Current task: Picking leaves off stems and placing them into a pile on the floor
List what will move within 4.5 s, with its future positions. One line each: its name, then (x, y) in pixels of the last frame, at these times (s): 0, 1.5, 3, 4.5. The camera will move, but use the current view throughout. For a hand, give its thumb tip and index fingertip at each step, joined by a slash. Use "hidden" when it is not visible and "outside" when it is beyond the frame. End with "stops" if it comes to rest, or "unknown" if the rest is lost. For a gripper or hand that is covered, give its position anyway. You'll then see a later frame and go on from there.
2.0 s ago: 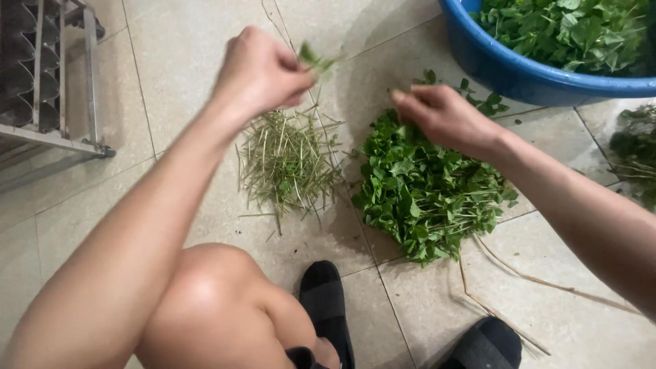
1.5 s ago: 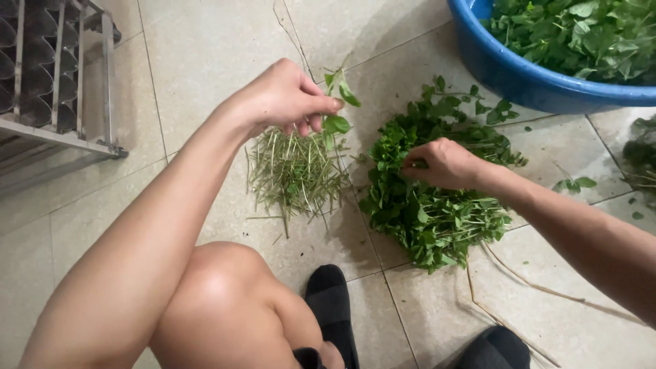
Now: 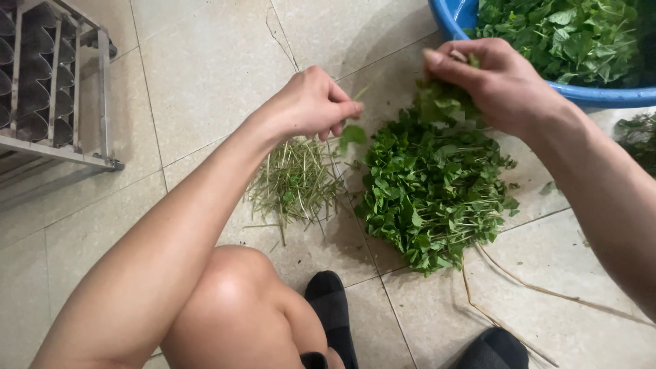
left hand: (363, 111)/(359, 127) (273, 123)/(245, 139) (331, 134)/(314, 126) (396, 93)/(399, 93)
right hand: (424, 63)/(426, 87) (529, 7)/(524, 13) (443, 100)/(451, 97) (407, 75)/(399, 68)

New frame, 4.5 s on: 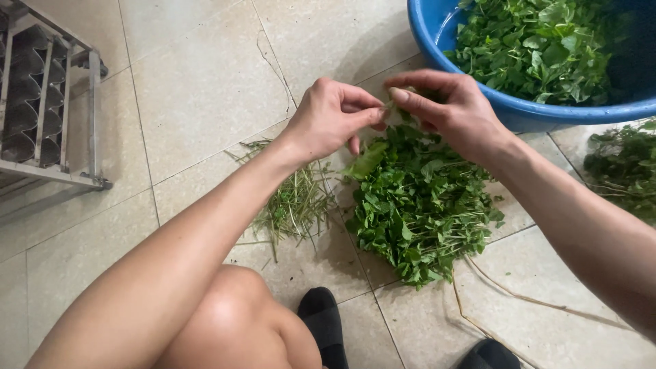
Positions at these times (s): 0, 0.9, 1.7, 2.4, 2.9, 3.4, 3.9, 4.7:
leafy green sprig: (379, 133) (353, 95) (352, 75) hidden hidden hidden hidden hidden
handful of green leaves: hidden hidden (407, 109) (457, 126) (470, 137) (465, 122) (435, 113) (423, 122)
leafy green sprig: hidden hidden hidden hidden hidden (406, 142) (396, 138) (372, 118)
left hand: (384, 116)/(386, 115) (352, 72)/(342, 80) (366, 79)/(355, 82) (297, 139)/(289, 145) (344, 157)/(321, 140) (387, 144)/(385, 135) (400, 134)/(402, 134) (376, 101)/(373, 103)
right hand: (394, 99)/(386, 92) (371, 121)/(370, 118) (388, 95)/(380, 94) (449, 105)/(443, 117) (459, 164)/(462, 160) (442, 135)/(442, 133) (410, 104)/(398, 108) (398, 124)/(390, 136)

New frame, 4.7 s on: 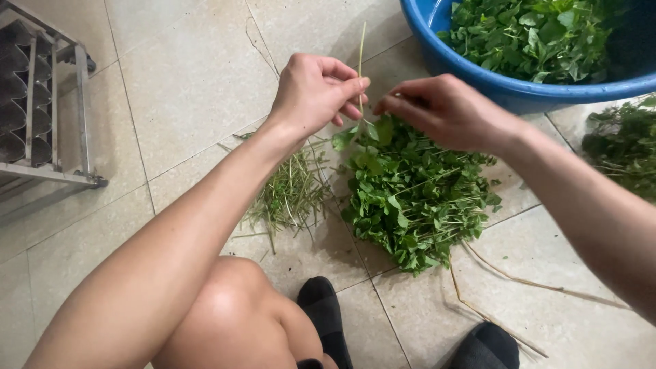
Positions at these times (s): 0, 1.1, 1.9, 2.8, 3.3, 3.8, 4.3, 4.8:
handful of green leaves: (415, 105) (403, 105) (405, 108) (451, 156) (443, 111) (429, 103) (451, 95) (431, 105)
leafy green sprig: (362, 103) (362, 85) (365, 62) hidden hidden hidden hidden hidden
leafy green sprig: hidden hidden hidden hidden (393, 135) (376, 123) (336, 134) (331, 91)
left hand: (366, 84)/(363, 87) (373, 71)/(360, 69) (380, 70)/(371, 67) (295, 131)/(265, 136) (378, 150)/(376, 148) (385, 127)/(383, 129) (363, 107)/(361, 116) (340, 79)/(339, 69)
right hand: (389, 108)/(382, 121) (372, 105)/(380, 118) (387, 84)/(390, 103) (442, 172)/(446, 168) (417, 133)/(419, 133) (395, 93)/(378, 85) (416, 77)/(417, 93) (411, 71)/(394, 81)

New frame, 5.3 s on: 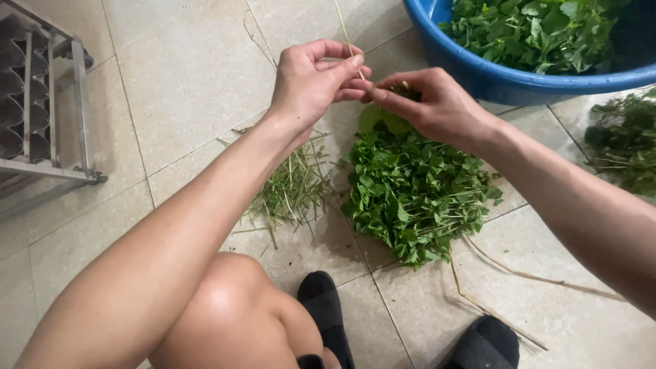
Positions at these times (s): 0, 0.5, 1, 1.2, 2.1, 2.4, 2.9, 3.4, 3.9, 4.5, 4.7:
handful of green leaves: (401, 108) (446, 107) (469, 117) (467, 117) (449, 83) (434, 93) (416, 110) (404, 110) (403, 114) (415, 105) (414, 107)
leafy green sprig: (358, 70) (303, 112) hidden hidden hidden hidden hidden hidden hidden hidden hidden
leafy green sprig: hidden hidden hidden (437, 141) (380, 112) (370, 122) (365, 110) (372, 94) (367, 78) (356, 64) (355, 59)
left hand: (364, 62)/(365, 57) (288, 109)/(296, 114) (337, 131)/(318, 123) (352, 135)/(333, 124) (390, 110)/(391, 105) (387, 105)/(385, 102) (375, 74)/(367, 75) (381, 76)/(374, 69) (378, 68)/(368, 63) (362, 51)/(353, 50) (357, 45)/(349, 44)
right hand: (372, 96)/(365, 107) (435, 85)/(429, 101) (460, 140)/(467, 138) (460, 140)/(467, 140) (406, 73)/(415, 85) (402, 95)/(400, 97) (391, 89)/(378, 100) (382, 98)/(378, 107) (370, 101)/(374, 110) (393, 85)/(389, 94) (387, 96)/(383, 109)

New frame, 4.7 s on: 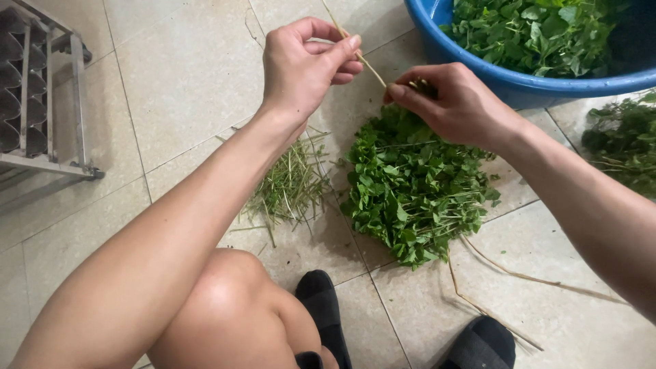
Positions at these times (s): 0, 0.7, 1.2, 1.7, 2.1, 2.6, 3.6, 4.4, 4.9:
handful of green leaves: (416, 105) (461, 119) (459, 125) (472, 89) (469, 81) (455, 93) (406, 116) (411, 108) (406, 115)
leafy green sprig: hidden hidden (422, 139) (384, 130) (385, 131) (385, 109) (372, 94) (367, 72) (353, 53)
left hand: (361, 41)/(354, 40) (275, 117)/(258, 123) (339, 120)/(325, 110) (391, 122)/(393, 120) (404, 115)/(405, 123) (390, 110)/(390, 111) (381, 76)/(376, 63) (375, 60)/(368, 49) (360, 43)/(349, 38)
right hand: (390, 92)/(385, 106) (459, 136)/(450, 133) (448, 139)/(451, 137) (433, 92)/(441, 93) (429, 65)/(429, 68) (423, 95)/(422, 99) (388, 102)/(383, 114) (390, 84)/(390, 98) (380, 101)/(376, 113)

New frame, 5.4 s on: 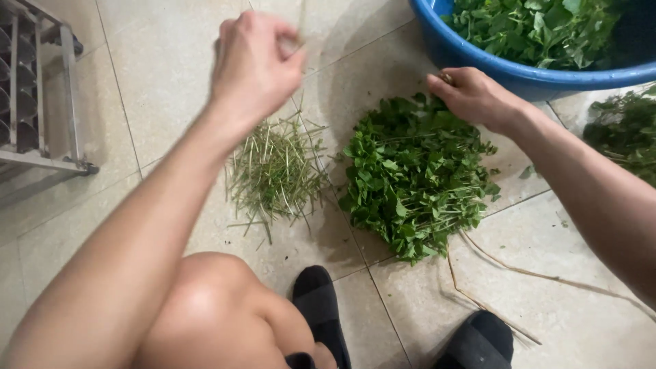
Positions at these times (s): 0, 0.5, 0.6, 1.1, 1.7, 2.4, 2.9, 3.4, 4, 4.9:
handful of green leaves: (441, 105) (444, 122) (441, 122) (457, 99) (481, 78) (460, 92) (422, 100) (427, 102) (407, 115) (405, 104)
leafy green sprig: (301, 26) (266, 220) stops
leafy green sprig: hidden (414, 137) (411, 137) (394, 112) (378, 93) (366, 99) (377, 94) (357, 92) (365, 90) (361, 77)
left hand: (292, 58)/(299, 56) (300, 112)/(275, 123) (315, 113)/(294, 105) (373, 119)/(376, 112) (371, 111)/(367, 112) (369, 109)/(369, 112) (378, 106)/(377, 109) (365, 82)/(358, 87) (382, 67)/(367, 79) (372, 55)/(364, 63)
right hand: (425, 80)/(438, 102) (448, 138)/(447, 140) (443, 134)/(450, 137) (434, 111)/(432, 104) (453, 57)/(444, 65) (431, 94)/(426, 97) (387, 82)/(377, 91) (397, 85)/(392, 98) (372, 104)/(366, 103) (391, 63)/(397, 89)

